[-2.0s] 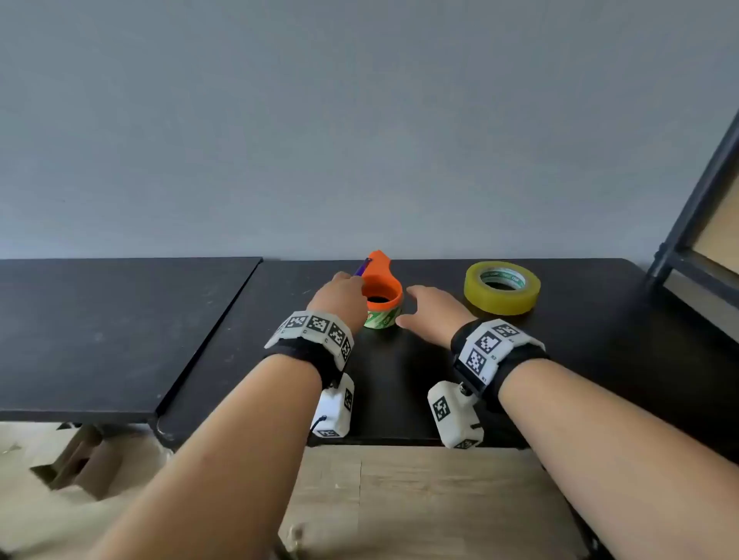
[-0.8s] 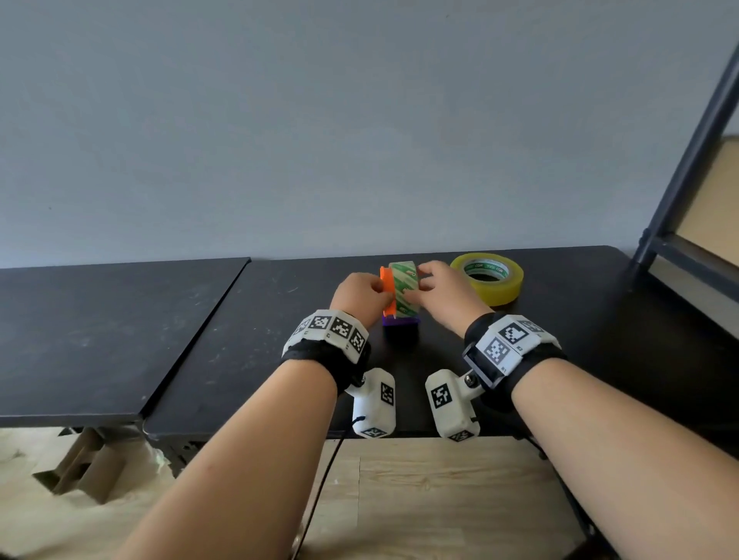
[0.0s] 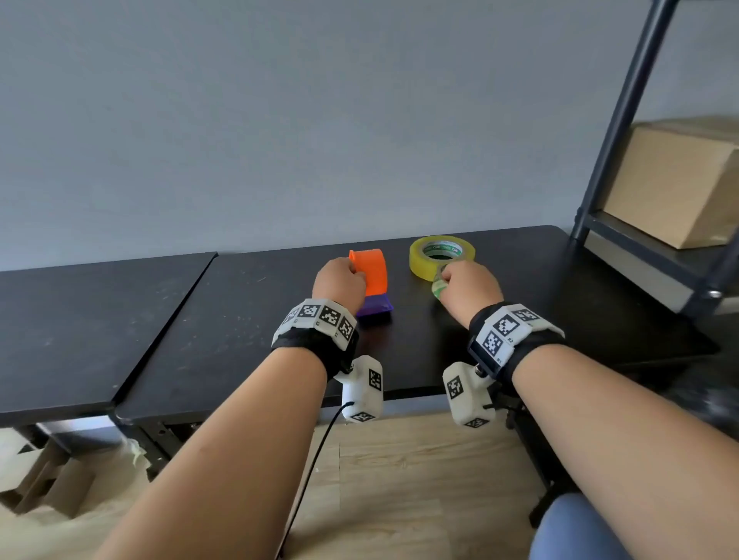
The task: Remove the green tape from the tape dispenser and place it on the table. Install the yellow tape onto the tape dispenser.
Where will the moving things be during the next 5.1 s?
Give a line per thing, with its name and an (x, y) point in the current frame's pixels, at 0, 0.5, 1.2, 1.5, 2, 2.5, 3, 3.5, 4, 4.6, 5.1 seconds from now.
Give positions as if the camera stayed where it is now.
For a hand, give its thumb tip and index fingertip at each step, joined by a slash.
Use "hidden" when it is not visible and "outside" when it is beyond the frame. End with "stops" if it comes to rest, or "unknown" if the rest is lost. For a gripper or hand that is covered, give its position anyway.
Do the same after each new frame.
orange and blue tape dispenser: (371, 281) (364, 276) (342, 286) (340, 282) (327, 278) (313, 266) (309, 259) (313, 279) stops
green tape roll: (440, 288) (462, 286) stops
yellow tape roll: (442, 256) (442, 256) (442, 256) (442, 256) (442, 256) (441, 254) (432, 257) (381, 230) (350, 259) (329, 267) (318, 270)
left hand: (354, 276)/(355, 285) (336, 281)/(326, 253) (345, 286)/(311, 272) (338, 303)/(315, 282) (328, 297)/(304, 269) (364, 261)/(355, 243) (349, 251)/(351, 236) (366, 223)/(342, 223) (316, 240)/(299, 233) (296, 228)/(290, 237) (301, 272)/(299, 275)
right hand: (445, 283)/(442, 290) (409, 278)/(415, 267) (361, 291)/(355, 271) (379, 276)/(377, 273) (372, 275)/(372, 253) (428, 263)/(427, 272) (428, 258)/(425, 271) (384, 248)/(367, 244) (380, 230)/(384, 213) (345, 251)/(358, 269) (327, 259)/(347, 264)

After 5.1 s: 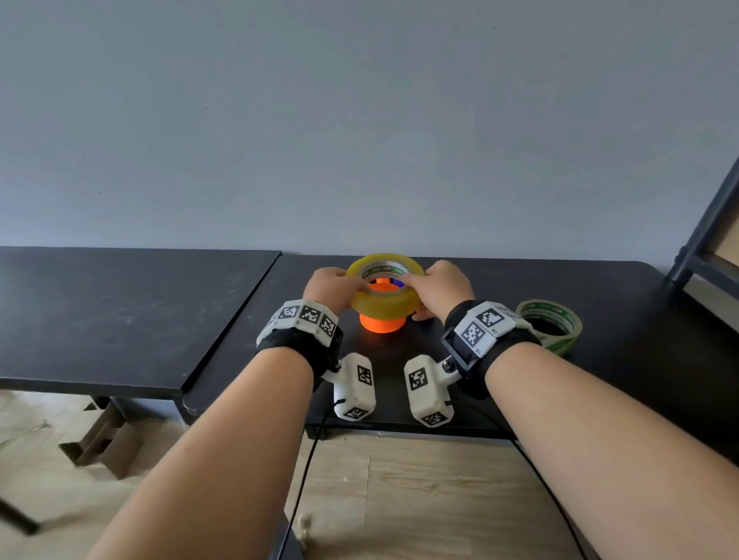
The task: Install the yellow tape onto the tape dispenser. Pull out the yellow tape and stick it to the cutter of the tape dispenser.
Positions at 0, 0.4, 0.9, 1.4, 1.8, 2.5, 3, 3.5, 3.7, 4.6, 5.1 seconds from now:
orange and blue tape dispenser: (382, 300) (382, 300) (382, 300) (386, 286) (394, 287) (440, 272) (437, 274) (436, 266) (440, 266) (440, 224) (431, 221)
yellow tape roll: (386, 284) (387, 287) (385, 306) (382, 307) (391, 307) (427, 281) (435, 271) (436, 265) (439, 267) (441, 257) (436, 253)
left hand: (372, 286)/(367, 288) (365, 277)/(352, 269) (362, 298)/(352, 293) (345, 311)/(349, 310) (358, 310)/(361, 305) (413, 279)/(416, 275) (432, 278)/(430, 271) (438, 273)/(435, 267) (435, 287)/(435, 275) (441, 264)/(439, 258) (433, 245)/(432, 251)
right hand: (399, 274)/(417, 281) (408, 279)/(421, 292) (398, 290)/(421, 301) (374, 319)/(379, 292) (385, 327)/(387, 300) (432, 289)/(424, 276) (446, 276)/(434, 268) (445, 275)/(436, 271) (447, 290)/(439, 285) (448, 235)/(439, 246) (448, 248)/(438, 246)

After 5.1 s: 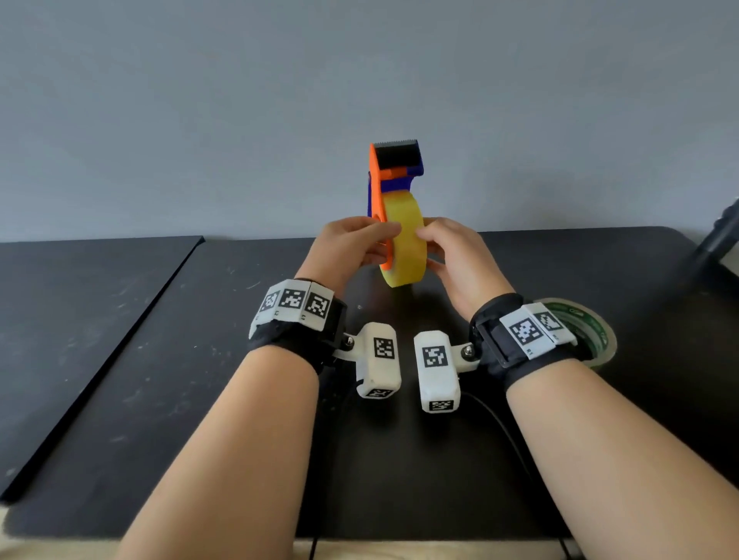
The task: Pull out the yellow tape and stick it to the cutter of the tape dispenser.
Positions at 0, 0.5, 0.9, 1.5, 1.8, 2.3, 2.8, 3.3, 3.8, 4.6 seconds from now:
left hand: (398, 227)/(397, 235) (391, 238)/(396, 237) (400, 239)/(400, 240) (391, 220)/(394, 241) (402, 255)/(403, 237) (397, 232)/(397, 238) (403, 250)/(398, 237) (393, 225)/(390, 235) (399, 239)/(392, 228) (390, 242)/(391, 224)
right hand: (419, 230)/(406, 226) (410, 231)/(396, 234) (412, 235)/(406, 240) (411, 240)/(407, 246) (413, 229)/(403, 234) (413, 241)/(409, 249) (414, 235)/(411, 243) (413, 248)/(413, 254) (413, 238)/(405, 246) (408, 239)/(393, 232)

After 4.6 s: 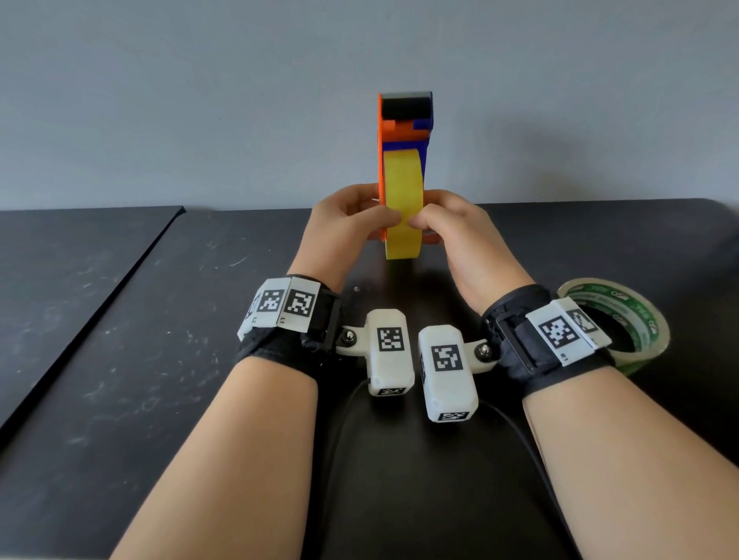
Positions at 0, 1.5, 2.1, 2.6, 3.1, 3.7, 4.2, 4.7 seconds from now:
orange and blue tape dispenser: (400, 152) (385, 154) (386, 154) (384, 151) (376, 157) stops
left hand: (392, 216)/(394, 194) (388, 201)/(393, 200) (389, 193)/(396, 202) (389, 210)/(394, 205) (386, 186)/(388, 205) (386, 199)/(389, 204) (383, 182)/(386, 210) (394, 188)/(388, 207)
right hand: (413, 211)/(396, 204) (413, 221)/(390, 202) (411, 216)/(390, 199) (411, 213)/(392, 205) (408, 228)/(385, 210) (406, 216)/(386, 200) (407, 231)/(388, 209) (410, 222)/(387, 208)

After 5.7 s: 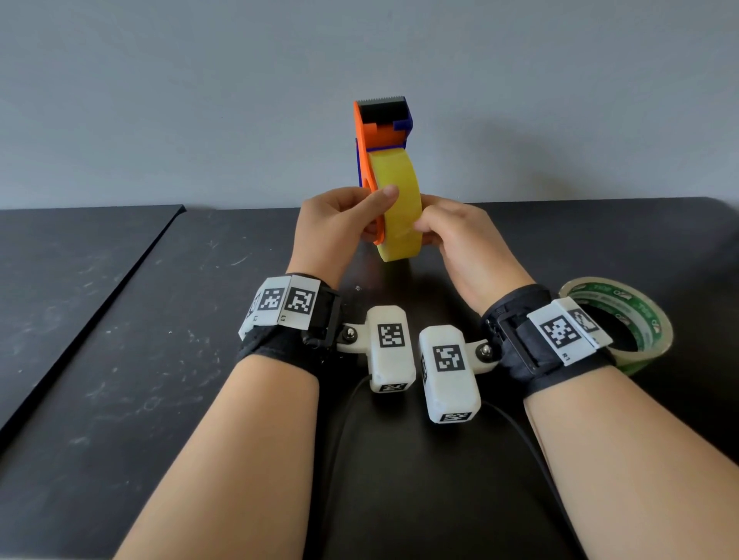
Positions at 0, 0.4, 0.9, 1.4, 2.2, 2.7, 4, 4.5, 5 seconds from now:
orange and blue tape dispenser: (379, 154) (378, 155) (379, 156) (379, 171) (386, 227) (389, 230) (401, 228) (401, 230) (394, 229)
yellow tape roll: (397, 204) (399, 207) (396, 206) (398, 224) (405, 298) (410, 300) (403, 301) (398, 305) (404, 302)
left hand: (393, 184)/(388, 208) (397, 185)/(391, 209) (390, 177)/(385, 216) (391, 192)/(397, 212) (392, 236)/(387, 267) (404, 226)/(390, 267) (388, 219)/(398, 280) (388, 223)/(394, 280) (380, 218)/(387, 274)
right hand: (414, 218)/(390, 213) (419, 219)/(406, 231) (422, 223)/(399, 209) (417, 238)/(402, 224) (420, 288)/(412, 277) (426, 276)/(427, 284) (425, 289)/(412, 297) (405, 316)/(413, 253) (412, 306)/(420, 277)

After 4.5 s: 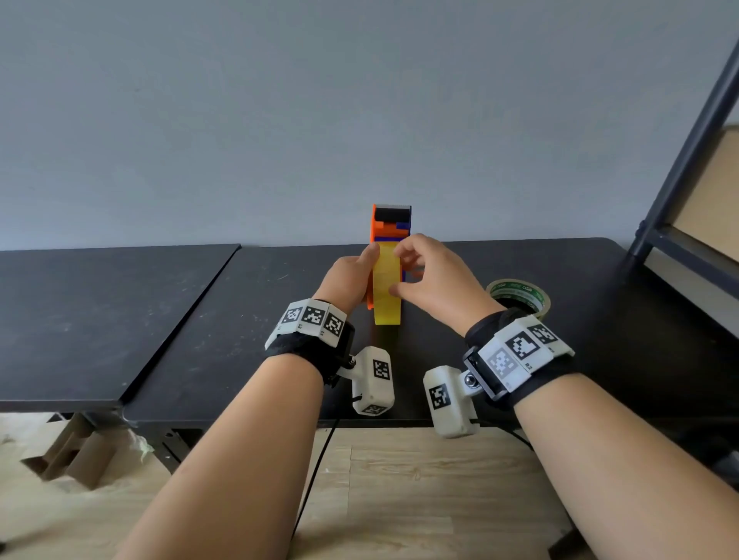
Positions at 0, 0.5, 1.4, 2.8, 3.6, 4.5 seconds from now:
right hand: (390, 285)/(394, 253) (393, 279)/(398, 265) (401, 257)/(402, 263) (396, 261)/(397, 266) (391, 263)/(389, 270) (397, 275)/(387, 256)

